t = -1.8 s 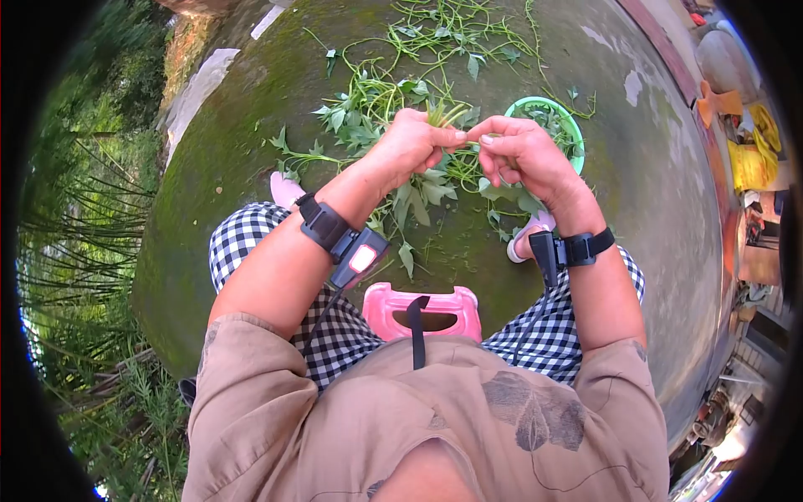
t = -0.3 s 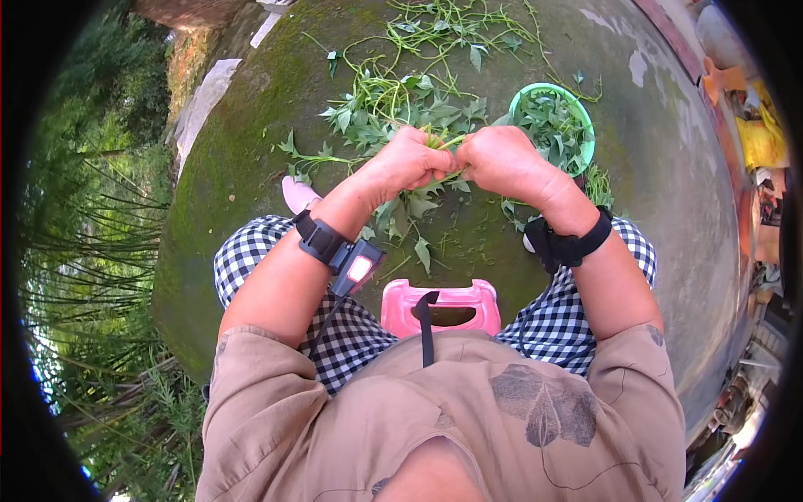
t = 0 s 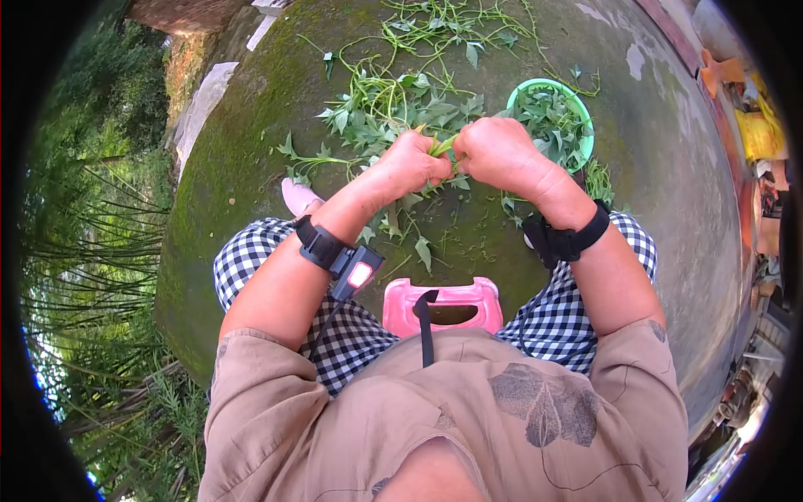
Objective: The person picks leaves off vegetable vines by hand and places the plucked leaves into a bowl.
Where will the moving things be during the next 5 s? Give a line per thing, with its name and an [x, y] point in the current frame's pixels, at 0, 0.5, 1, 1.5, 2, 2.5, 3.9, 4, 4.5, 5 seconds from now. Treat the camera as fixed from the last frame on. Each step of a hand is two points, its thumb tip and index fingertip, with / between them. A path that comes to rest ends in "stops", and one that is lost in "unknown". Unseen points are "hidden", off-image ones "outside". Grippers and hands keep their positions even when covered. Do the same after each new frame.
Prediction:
bunch of leafy green stems: [427, 161] [409, 149] [390, 151] [423, 166] [429, 165] [417, 164] [416, 163] [415, 163] [424, 167] [434, 173]
leafy green stalk: hidden hidden hidden hidden [482, 173] [528, 133] hidden hidden hidden hidden
left hand: [447, 170]/[445, 175] [428, 128]/[428, 136] [392, 108]/[400, 117] [457, 156]/[455, 162] [462, 155]/[459, 161] [439, 149]/[438, 155] [441, 140]/[436, 149] [441, 142]/[439, 152] [448, 157]/[448, 168] [446, 147]/[449, 153]
right hand: [466, 162]/[472, 157] [449, 146]/[452, 145] [483, 151]/[486, 146] [477, 163]/[482, 158] [474, 164]/[474, 158] [548, 102]/[548, 99] [452, 156]/[452, 146] [455, 160]/[454, 150] [463, 161]/[466, 153] [462, 150]/[463, 149]

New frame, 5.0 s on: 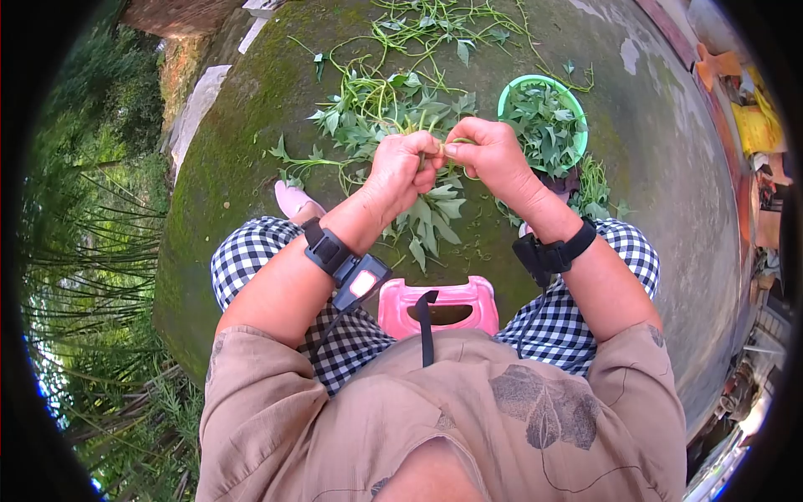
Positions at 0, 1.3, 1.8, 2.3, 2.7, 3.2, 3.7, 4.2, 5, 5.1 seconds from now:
bunch of leafy green stems: [423, 173] [434, 210] [436, 189] [418, 134] [423, 130] [414, 125] [430, 132] [420, 132] [431, 139] [431, 140]
leafy green stalk: [449, 151] [457, 205] [402, 231] [505, 110] [481, 102] hidden hidden hidden hidden hidden
left hand: [434, 147]/[437, 153] [462, 162]/[470, 183] [453, 148]/[459, 167] [447, 124]/[448, 119] [454, 127]/[449, 127] [440, 124]/[436, 125] [457, 127]/[451, 129] [445, 125]/[440, 128] [457, 112]/[472, 115] [457, 112]/[470, 115]
right hand: [450, 150]/[451, 149] [443, 442]/[438, 431] [420, 480]/[410, 460] [519, 52]/[493, 50] [505, 33]/[509, 29] [474, 115]/[474, 113] [471, 117]/[470, 114] [500, 68]/[496, 72] [524, 75]/[510, 75] [518, 77]/[505, 77]

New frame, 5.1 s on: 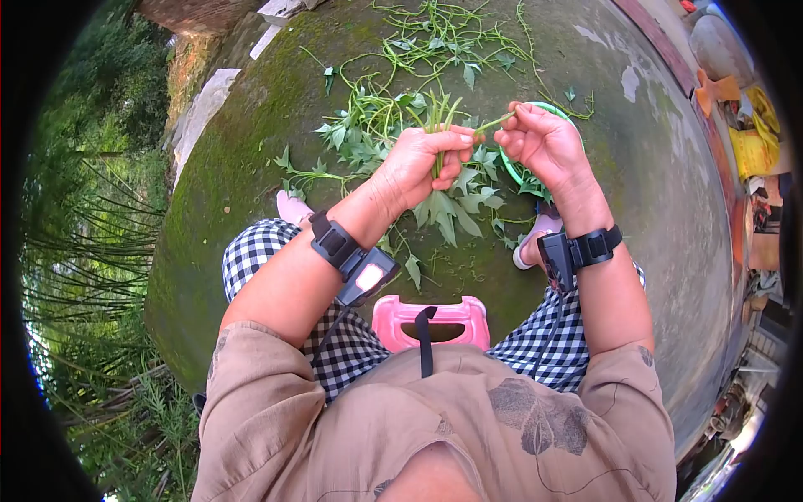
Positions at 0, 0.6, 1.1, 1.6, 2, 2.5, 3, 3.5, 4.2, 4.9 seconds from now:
bunch of leafy green stems: [439, 163] [432, 160] [436, 164] [434, 173] [422, 178] [427, 185] [430, 179] [416, 184] stops
leafy green stalk: [487, 125] [471, 136] [461, 153] [459, 157] [490, 136] [569, 160] hidden hidden hidden hidden
left hand: [465, 138]/[477, 142] [451, 136]/[456, 143] [453, 150]/[454, 157] [454, 155]/[452, 162] [439, 161]/[441, 166] [447, 187]/[454, 183] [451, 182]/[453, 175] [441, 177]/[446, 154] [436, 150]/[443, 153] [439, 156]/[445, 157]
right hand: [524, 107]/[511, 107] [505, 121]/[507, 116] [471, 150]/[470, 144] [466, 152]/[465, 149] [529, 116]/[526, 115] [593, 132]/[593, 128] [462, 181]/[453, 158] [465, 145]/[471, 150] [477, 169]/[478, 172] [475, 163]/[481, 168]

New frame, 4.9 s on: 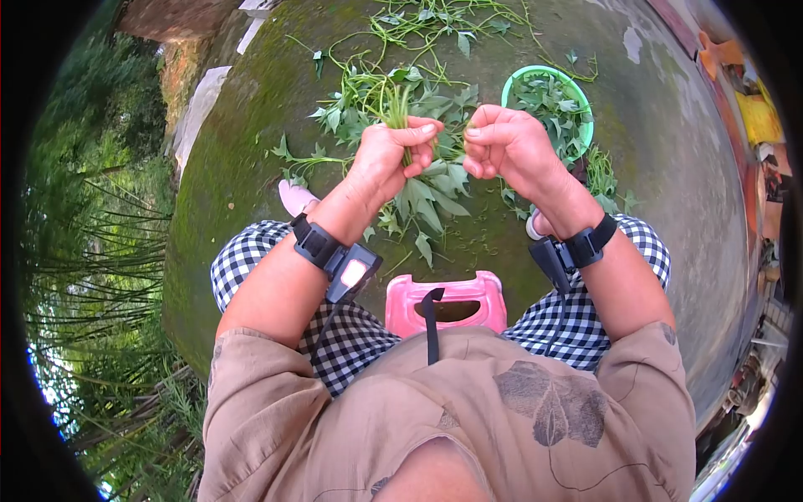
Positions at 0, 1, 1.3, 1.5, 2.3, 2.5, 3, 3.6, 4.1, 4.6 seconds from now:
bunch of leafy green stems: [406, 157] [360, 126] [369, 134] [379, 139] [384, 138] [386, 143] [411, 148] [441, 157] [370, 113] [417, 123]
leafy green stalk: hidden hidden hidden hidden hidden hidden [493, 154] [475, 102] [450, 45] [463, 113]
left hand: [432, 128]/[440, 128] [374, 95]/[380, 92] [387, 106]/[391, 104] [397, 113]/[402, 109] [406, 119]/[408, 116] [408, 125]/[410, 122] [430, 109]/[443, 113] [451, 104]/[484, 112] [381, 72]/[394, 71] [448, 122]/[442, 126]
right hand: [471, 131]/[478, 136] [486, 228]/[481, 189] [497, 189]/[492, 169] [473, 217]/[458, 192] [475, 217]/[468, 207] [469, 212]/[457, 194] [496, 136]/[494, 128] [461, 154]/[459, 156] [467, 81]/[467, 88] [484, 114]/[486, 113]

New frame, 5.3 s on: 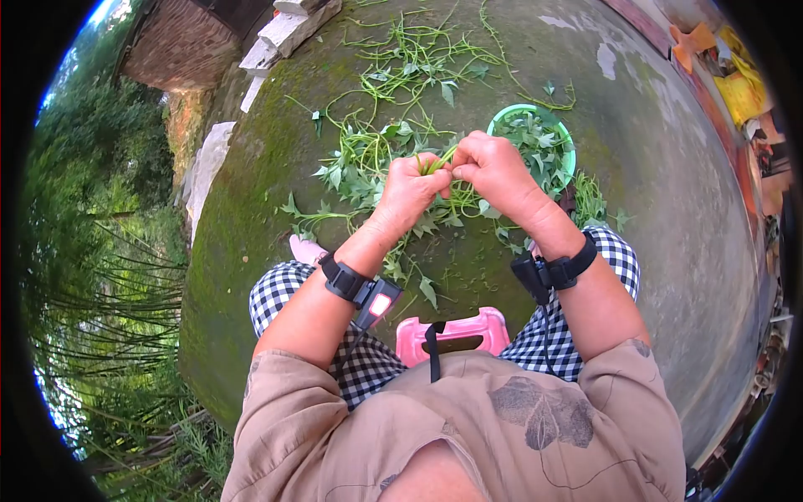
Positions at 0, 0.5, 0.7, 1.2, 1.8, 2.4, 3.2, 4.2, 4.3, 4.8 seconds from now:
bunch of leafy green stems: [427, 179] [399, 181] [384, 176] [387, 181] [416, 202] [414, 216] [417, 228] [410, 242] [391, 223] [406, 226]
leafy green stalk: [449, 166] [428, 182] [414, 161] [429, 174] [445, 190] [475, 175] hidden hidden hidden hidden
leafy green stalk: hidden hidden hidden hidden hidden hidden [438, 222] [456, 205] [462, 202] [450, 200]
left hand: [450, 177]/[449, 177] [413, 157]/[417, 158] [379, 141]/[387, 139] [401, 166]/[408, 161] [443, 184]/[441, 192] [433, 194]/[431, 201] [423, 194]/[428, 200] [415, 207]/[425, 214] [404, 212]/[406, 217] [435, 211]/[437, 209]
right hand: [455, 171]/[462, 168] [445, 173]/[448, 171] [449, 175]/[453, 171] [466, 185]/[467, 178] [456, 194]/[454, 186] [511, 146]/[509, 145] [441, 225]/[446, 232] [480, 190]/[479, 189] [493, 182]/[495, 182] [473, 187]/[474, 187]

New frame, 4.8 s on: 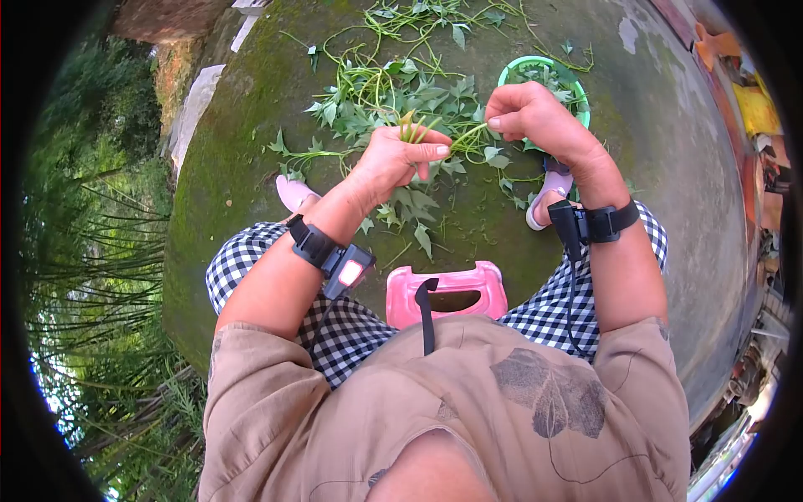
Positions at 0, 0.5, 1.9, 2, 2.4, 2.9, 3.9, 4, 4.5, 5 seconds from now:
bunch of leafy green stems: [408, 163] [413, 151] [411, 159] [414, 159] [428, 145] [426, 138] [427, 143] [424, 146] [406, 166] [427, 219]
leafy green stalk: [464, 136] [449, 138] [564, 118] hidden hidden hidden hidden hidden hidden hidden
leafy green stalk: hidden hidden hidden hidden hidden [452, 151] [455, 158] [458, 165] [521, 111] [571, 115]
left hand: [445, 148]/[446, 146] [447, 141]/[441, 144] [441, 132]/[436, 135] [445, 132]/[440, 133] [463, 130]/[458, 127] [456, 134]/[456, 127] [451, 139]/[450, 141] [448, 141]/[447, 143] [427, 165]/[427, 162] [467, 213]/[461, 227]
right hand: [494, 124]/[495, 125] [462, 133]/[464, 131] [585, 96]/[590, 92] [549, 104]/[551, 99] [463, 123]/[465, 127] [465, 134]/[467, 138] [464, 144]/[464, 143] [467, 138]/[466, 137] [565, 81]/[563, 78] [601, 92]/[602, 89]

